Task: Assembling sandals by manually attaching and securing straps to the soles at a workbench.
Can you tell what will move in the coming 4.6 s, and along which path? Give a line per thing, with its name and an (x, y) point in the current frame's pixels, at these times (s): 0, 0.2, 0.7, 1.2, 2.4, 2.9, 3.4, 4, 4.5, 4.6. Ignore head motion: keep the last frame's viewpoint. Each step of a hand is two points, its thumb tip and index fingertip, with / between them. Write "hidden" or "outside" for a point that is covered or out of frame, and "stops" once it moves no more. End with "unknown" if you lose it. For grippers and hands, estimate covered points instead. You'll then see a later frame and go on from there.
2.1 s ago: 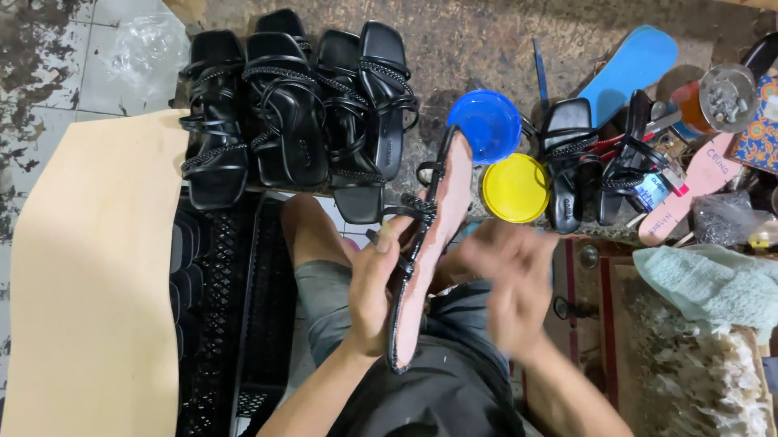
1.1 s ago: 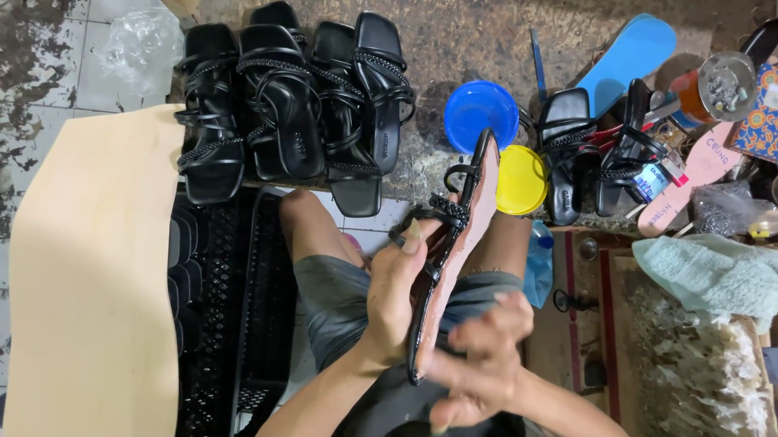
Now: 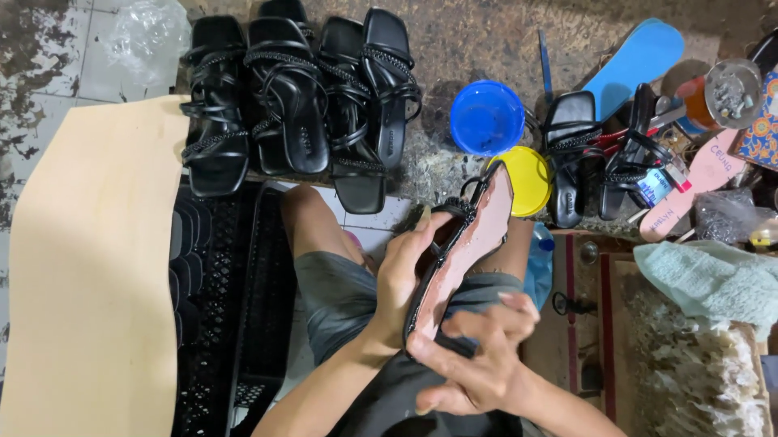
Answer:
black strappy sandal with pink underside: (459, 257) (458, 258) (425, 270) (396, 244) (453, 286) (456, 295) (455, 299) (459, 305) (463, 307) (457, 310)
left hand: (425, 224)/(460, 216) (430, 223)/(471, 223) (411, 237)/(427, 226) (388, 248)/(377, 233) (457, 307)/(436, 251) (465, 319)/(451, 261) (465, 321)/(453, 267) (467, 324)/(462, 272) (475, 333)/(469, 264) (470, 331)/(468, 259)
right hand: (429, 407)/(417, 334) (426, 405)/(415, 337) (502, 272)/(523, 229) (476, 250)/(503, 180) (466, 353)/(446, 278) (490, 366)/(468, 284) (493, 358)/(474, 285) (496, 371)/(477, 300) (483, 378)/(452, 315) (490, 375)/(459, 306)

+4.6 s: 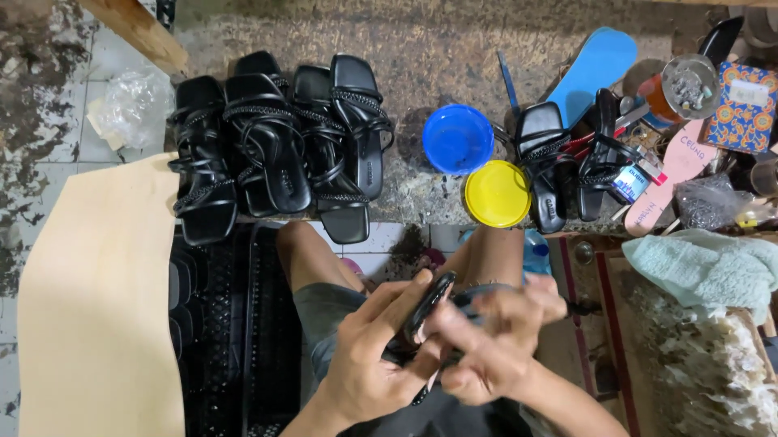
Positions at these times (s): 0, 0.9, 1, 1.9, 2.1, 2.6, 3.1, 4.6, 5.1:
black strappy sandal with pink underside: (422, 325) (384, 333) (388, 333) (416, 347) (414, 352) (419, 368) (416, 373) (383, 318) (426, 338)
left hand: (438, 344)/(425, 276) (398, 316)/(380, 242) (406, 317)/(387, 244) (420, 357)/(437, 283) (421, 362)/(437, 281) (425, 372)/(448, 285) (434, 369)/(455, 287) (357, 291)/(365, 312) (392, 330)/(388, 353)
right hand: (452, 384)/(426, 321) (458, 171)/(462, 169) (468, 185)/(452, 189) (459, 369)/(445, 305) (450, 378)/(435, 316) (462, 383)/(451, 313) (437, 375)/(444, 318) (499, 218)/(469, 194) (457, 362)/(458, 287)

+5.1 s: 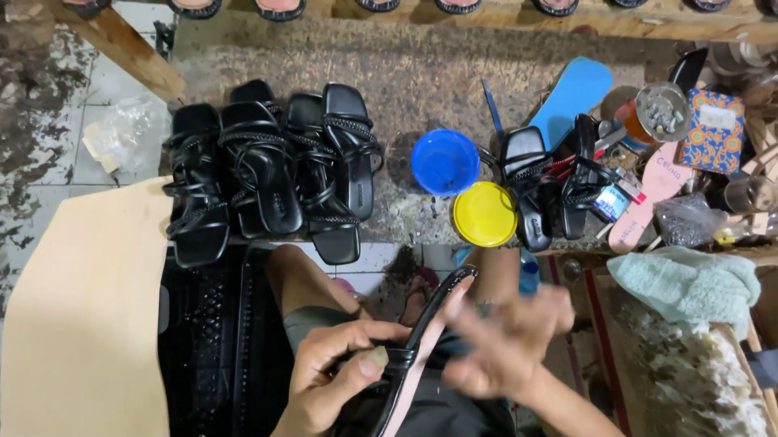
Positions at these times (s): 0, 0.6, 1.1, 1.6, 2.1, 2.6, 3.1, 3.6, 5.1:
black strappy sandal with pink underside: (413, 358) (414, 357) (415, 361) (416, 357) (406, 355) (365, 339) (366, 340) (403, 354) (370, 347)
left hand: (380, 351)/(377, 374) (389, 354)/(398, 366) (389, 358)/(407, 363) (388, 359)/(401, 367) (382, 354)/(384, 370) (344, 316)/(349, 342) (346, 325)/(352, 347) (370, 348)/(394, 355) (349, 326)/(354, 352)
right hand: (443, 382)/(444, 307) (444, 365)/(451, 297) (438, 375)/(444, 317) (448, 391)/(440, 334) (427, 381)/(424, 336) (431, 185)/(443, 162) (467, 231)/(446, 221) (430, 398)/(414, 347) (444, 209)/(448, 188)

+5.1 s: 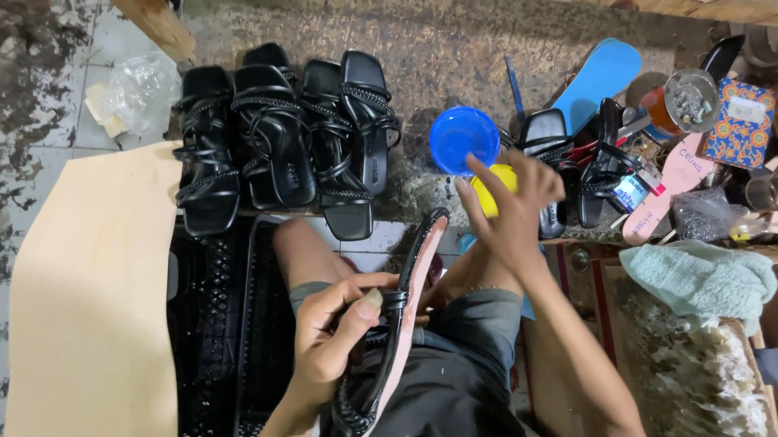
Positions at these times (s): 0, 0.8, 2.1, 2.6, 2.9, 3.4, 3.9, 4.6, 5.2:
black strappy sandal with pink underside: (394, 322) (421, 320) (435, 328) (435, 326) (434, 325) (405, 333) (414, 307) (367, 281) (426, 278)
left hand: (374, 300)/(377, 326) (389, 305)/(405, 312) (405, 326)/(430, 297) (407, 324)/(426, 299) (401, 318)/(423, 295) (383, 289)/(388, 319) (353, 334)/(377, 302) (345, 314)/(359, 273) (413, 340)/(411, 290)
right hand: (466, 189)/(472, 167) (457, 384)/(432, 317) (465, 411)/(442, 350) (452, 429)/(432, 373) (453, 421)/(438, 365) (481, 329)/(494, 280) (478, 248)/(489, 176) (451, 173)/(466, 148) (437, 392)/(420, 329)

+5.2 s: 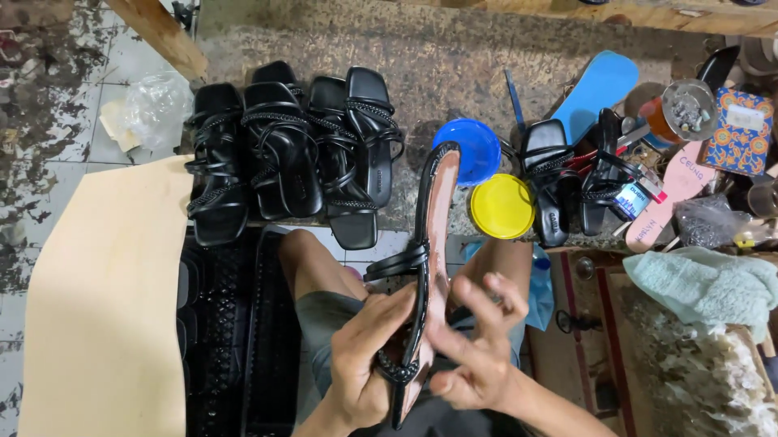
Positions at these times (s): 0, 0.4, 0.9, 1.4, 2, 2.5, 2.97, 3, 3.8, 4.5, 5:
black strappy sandal with pink underside: (425, 282) (443, 295) (437, 287) (442, 292) (443, 295) (439, 301) (437, 300) (438, 300) (433, 297) (392, 284) (423, 286)
left hand: (414, 342)/(411, 293) (425, 353)/(428, 316) (409, 349)/(426, 307) (411, 347)/(433, 305) (411, 345)/(438, 300) (419, 339)/(436, 292) (414, 333)/(431, 287) (415, 333)/(431, 288) (428, 343)/(429, 292) (388, 308)/(390, 273) (403, 313)/(422, 273)
right hand: (438, 392)/(421, 332) (466, 365)/(444, 308) (454, 429)/(427, 379) (453, 416)/(436, 367) (458, 415)/(441, 365) (449, 403)/(438, 353) (439, 398)/(438, 348) (439, 397)/(437, 349) (448, 382)/(439, 319) (454, 180)/(463, 171) (432, 407)/(414, 352)

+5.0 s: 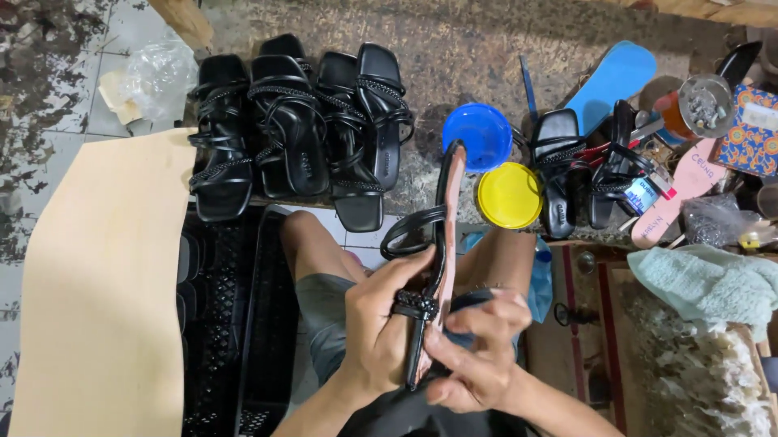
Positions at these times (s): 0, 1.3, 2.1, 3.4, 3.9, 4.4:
black strappy sandal with pink underside: (438, 267) (438, 277) (447, 281) (433, 271) (361, 257) (406, 247)
left hand: (416, 293)/(437, 255) (421, 296)/(435, 258) (432, 287)/(449, 259) (409, 275)/(428, 250) (390, 227)/(418, 219) (381, 255)/(398, 224)
right hand: (443, 390)/(425, 334) (442, 429)/(424, 372) (430, 417)/(422, 349) (470, 311)/(467, 271) (458, 165)/(479, 144) (407, 354)/(398, 277)

